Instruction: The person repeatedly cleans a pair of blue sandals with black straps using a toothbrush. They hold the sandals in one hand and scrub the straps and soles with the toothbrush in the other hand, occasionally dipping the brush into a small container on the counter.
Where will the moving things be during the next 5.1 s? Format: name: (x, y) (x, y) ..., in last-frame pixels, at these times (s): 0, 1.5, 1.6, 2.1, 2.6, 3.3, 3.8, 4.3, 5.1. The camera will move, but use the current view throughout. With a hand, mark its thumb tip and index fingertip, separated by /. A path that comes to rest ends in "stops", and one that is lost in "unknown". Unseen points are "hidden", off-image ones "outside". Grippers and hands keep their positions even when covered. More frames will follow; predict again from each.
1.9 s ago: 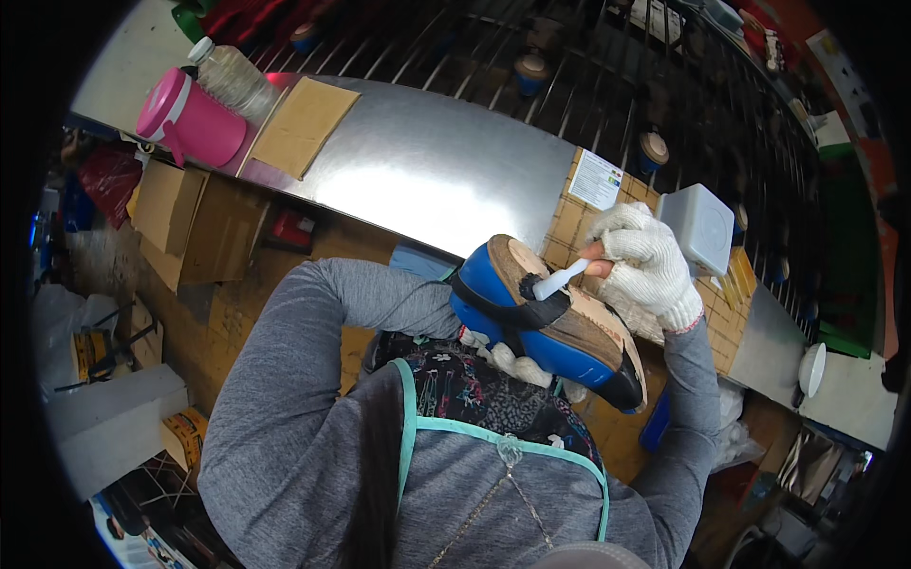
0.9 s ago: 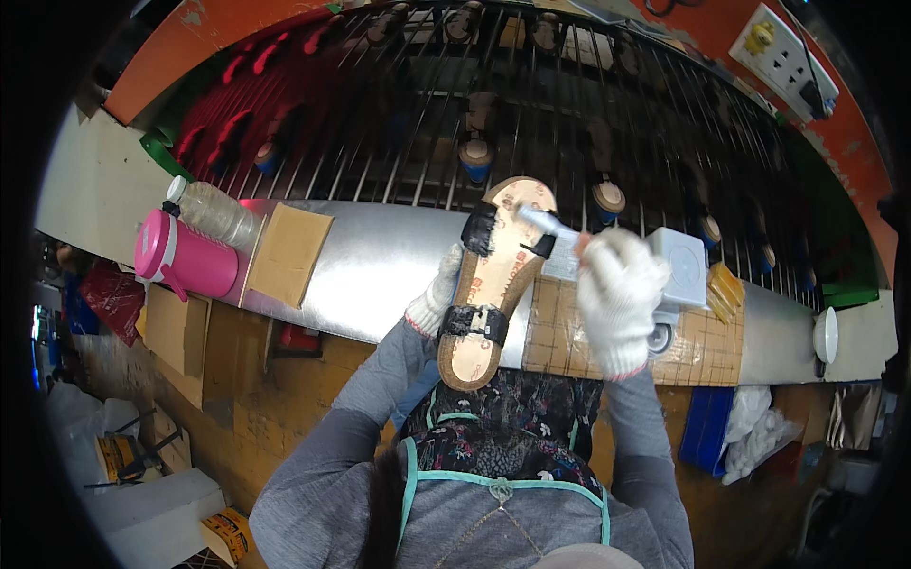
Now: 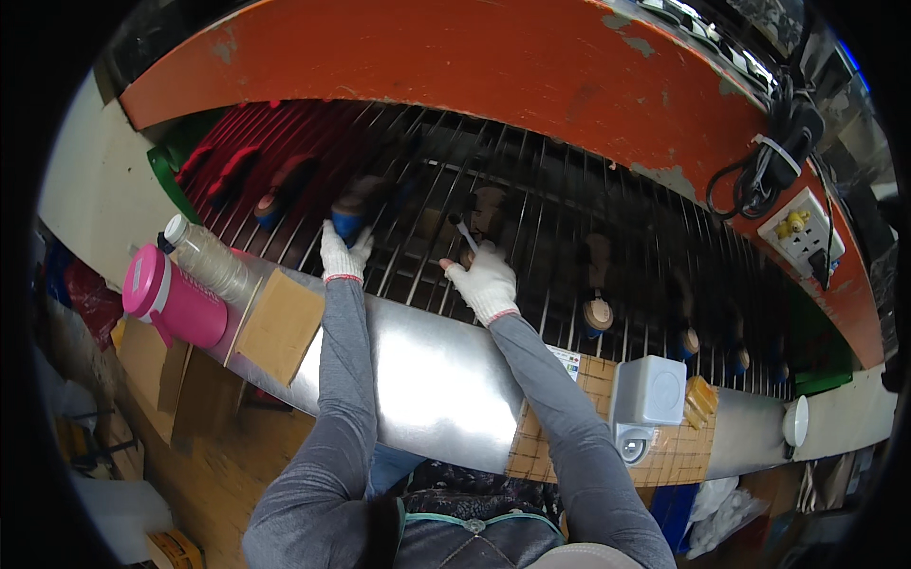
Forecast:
white toothbrush: (467, 236) (633, 449) (632, 448) (639, 439) (592, 423) (589, 421) (591, 437) (578, 458) (578, 432)
black-strapped sandal on blue last: (484, 225) (415, 400) (415, 400) (525, 431) (541, 437) (532, 435) (535, 435) (534, 430) (524, 423)
left hand: (322, 219)/(340, 224) (476, 419)/(453, 378) (475, 413)/(455, 375) (534, 414)/(540, 407) (537, 431)/(551, 434) (530, 429)/(544, 433) (540, 434)/(555, 431) (542, 429)/(548, 426) (528, 421)/(541, 424)
right hand: (452, 263)/(483, 258) (642, 467)/(645, 470) (641, 468)/(643, 470) (645, 461)/(651, 457) (591, 448)/(598, 434) (602, 441)/(615, 427) (613, 451)/(625, 437) (588, 476)/(592, 464) (594, 454)/(608, 441)

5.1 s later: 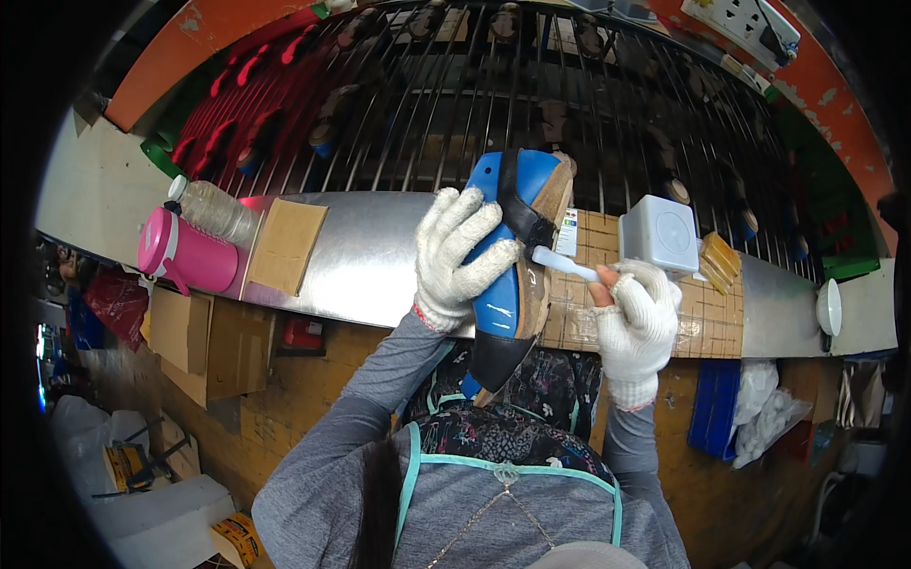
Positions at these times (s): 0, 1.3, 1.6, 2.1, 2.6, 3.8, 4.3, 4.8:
white toothbrush: (567, 265) (574, 268) (557, 297) (561, 280) (566, 298) (582, 291) (609, 246) (601, 270)
black-strapped sandal on blue last: (515, 273) (517, 235) (506, 232) (503, 230) (516, 219) (535, 219) (572, 229) (564, 274)
left hand: (513, 261)/(518, 249) (517, 215)/(499, 191) (511, 216)/(489, 187) (508, 210)/(488, 181) (503, 192)/(497, 164) (517, 199)/(514, 165) (546, 271)/(545, 220) (541, 357)/(568, 299)
right hand: (591, 290)/(602, 271) (580, 297)/(582, 291) (567, 323)/(567, 320) (573, 303)/(585, 290) (573, 320)/(585, 307) (579, 316)/(589, 307) (610, 275)/(617, 255) (601, 290)/(610, 274)

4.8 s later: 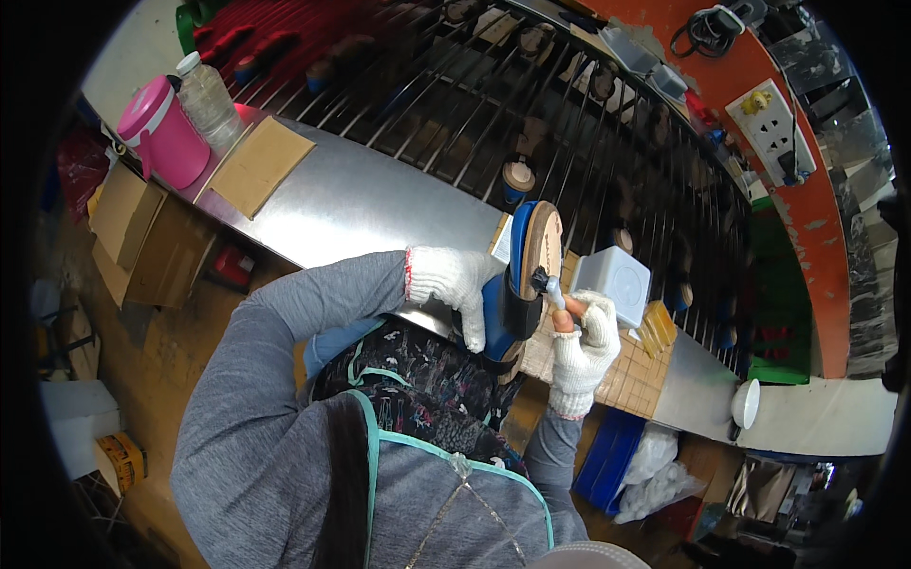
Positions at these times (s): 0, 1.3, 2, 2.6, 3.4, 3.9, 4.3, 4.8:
white toothbrush: (555, 294) (589, 360) (552, 324) (555, 285) (560, 308) (566, 304) (541, 297) (522, 307)
black-strapped sandal on blue last: (518, 287) (454, 278) (516, 312) (500, 303) (510, 316) (507, 315) (499, 299) (495, 287)
left hand: (474, 356)/(511, 312) (419, 222)/(476, 259) (512, 281)/(521, 291) (507, 293)/(500, 285) (524, 283)/(518, 296) (514, 257)/(525, 280) (501, 247)/(511, 266) (494, 237)/(505, 245)
right hand: (550, 312)/(562, 301) (596, 385)/(598, 385) (558, 348)/(569, 337) (565, 312)/(576, 302) (568, 329)/(581, 317) (565, 331)/(575, 325) (552, 325)/(563, 318) (533, 331)/(545, 321)

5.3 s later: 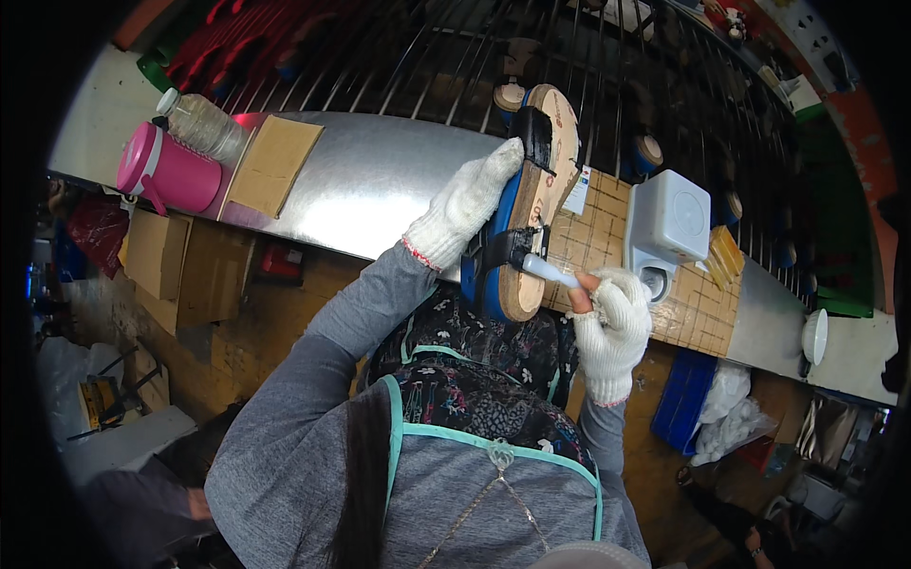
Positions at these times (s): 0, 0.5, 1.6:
white toothbrush: (549, 272) (551, 278) (566, 256)
left hand: (513, 145)/(527, 145) (514, 144)/(545, 167) (524, 154)/(522, 165)
right hand: (570, 293)/(582, 281) (576, 297)/(585, 283) (586, 286)/(600, 278)

